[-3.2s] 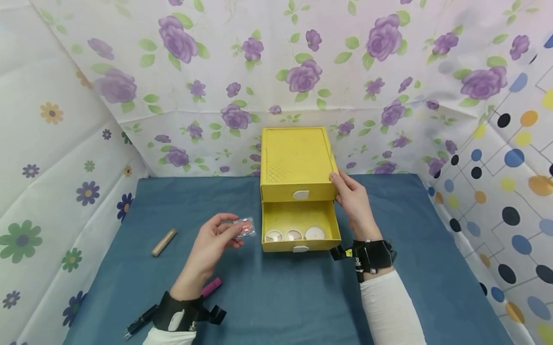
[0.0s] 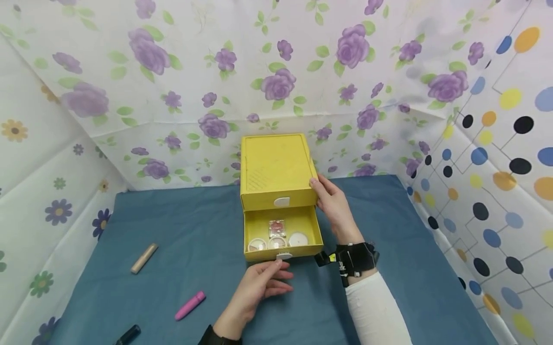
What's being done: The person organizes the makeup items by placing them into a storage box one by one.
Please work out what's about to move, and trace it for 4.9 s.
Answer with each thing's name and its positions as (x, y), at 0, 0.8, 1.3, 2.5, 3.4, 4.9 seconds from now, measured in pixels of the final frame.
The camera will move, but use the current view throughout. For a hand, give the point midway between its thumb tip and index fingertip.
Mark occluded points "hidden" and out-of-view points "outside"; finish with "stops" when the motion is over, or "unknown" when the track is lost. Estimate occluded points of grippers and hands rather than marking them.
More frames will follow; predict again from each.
yellow drawer with white handle: (283, 237) (283, 237) (282, 233) (280, 219) stops
left hand: (283, 260) (282, 253) (281, 247) (278, 216) (276, 223) (279, 230)

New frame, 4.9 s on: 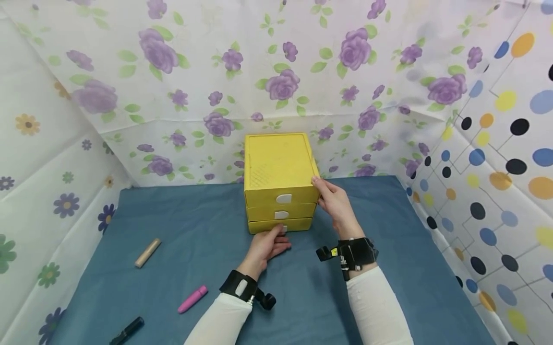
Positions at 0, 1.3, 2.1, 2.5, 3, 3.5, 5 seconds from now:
yellow drawer with white handle: (281, 226) (281, 238) (281, 243) stops
left hand: (281, 228) (282, 252) (283, 261) (284, 263) (281, 271) (275, 272) (201, 290)

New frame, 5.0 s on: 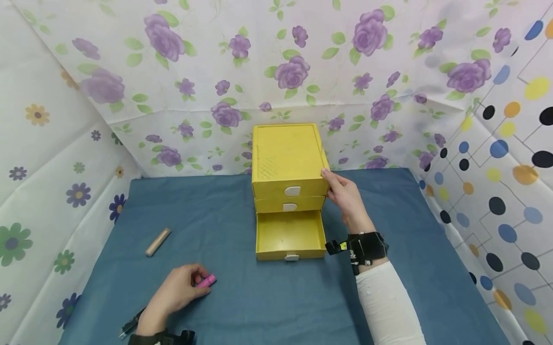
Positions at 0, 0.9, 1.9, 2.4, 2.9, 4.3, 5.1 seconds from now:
pink lipstick tube: (205, 284) (209, 277) (262, 241) (292, 231) (303, 234) (316, 237) (316, 238)
left hand: (209, 281) (214, 268) (262, 228) (290, 222) (303, 225) (314, 231) (314, 227)

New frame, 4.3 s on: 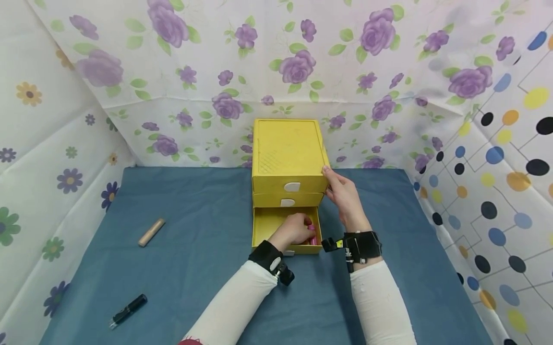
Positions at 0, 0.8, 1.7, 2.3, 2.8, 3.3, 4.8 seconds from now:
black lipstick tube: (129, 310) (129, 310) (129, 310) (129, 310) (129, 310) (132, 306) (131, 297)
left hand: (310, 227) (311, 224) (288, 228) (211, 242) (151, 283) (140, 299) (139, 290)

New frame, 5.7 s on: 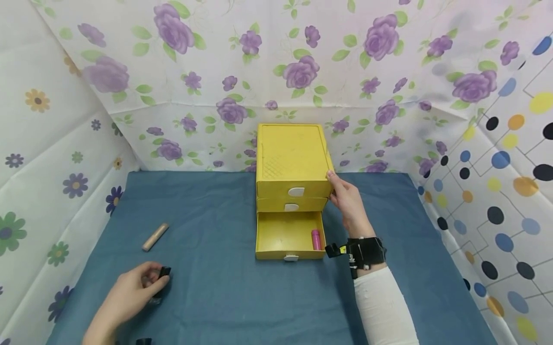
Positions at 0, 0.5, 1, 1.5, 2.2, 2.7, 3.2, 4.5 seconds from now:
black lipstick tube: (161, 284) (199, 268) (250, 248) (282, 233) (294, 235) (302, 239) (309, 240) (308, 239)
left hand: (168, 270) (205, 253) (252, 236) (281, 222) (296, 225) (300, 231) (299, 230) (292, 225)

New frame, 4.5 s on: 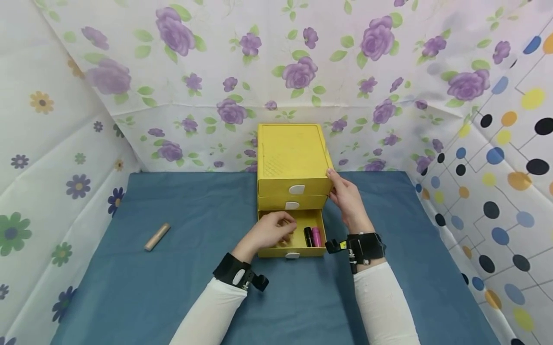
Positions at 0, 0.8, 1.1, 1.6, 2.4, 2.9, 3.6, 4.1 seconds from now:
gold lipstick tube: (157, 237) (157, 237) (157, 237) (160, 233) (154, 235) (151, 235) (162, 243) (203, 230)
left hand: (293, 223) (251, 208) (215, 214) (159, 227) (155, 237) (152, 232) (164, 230) (205, 220)

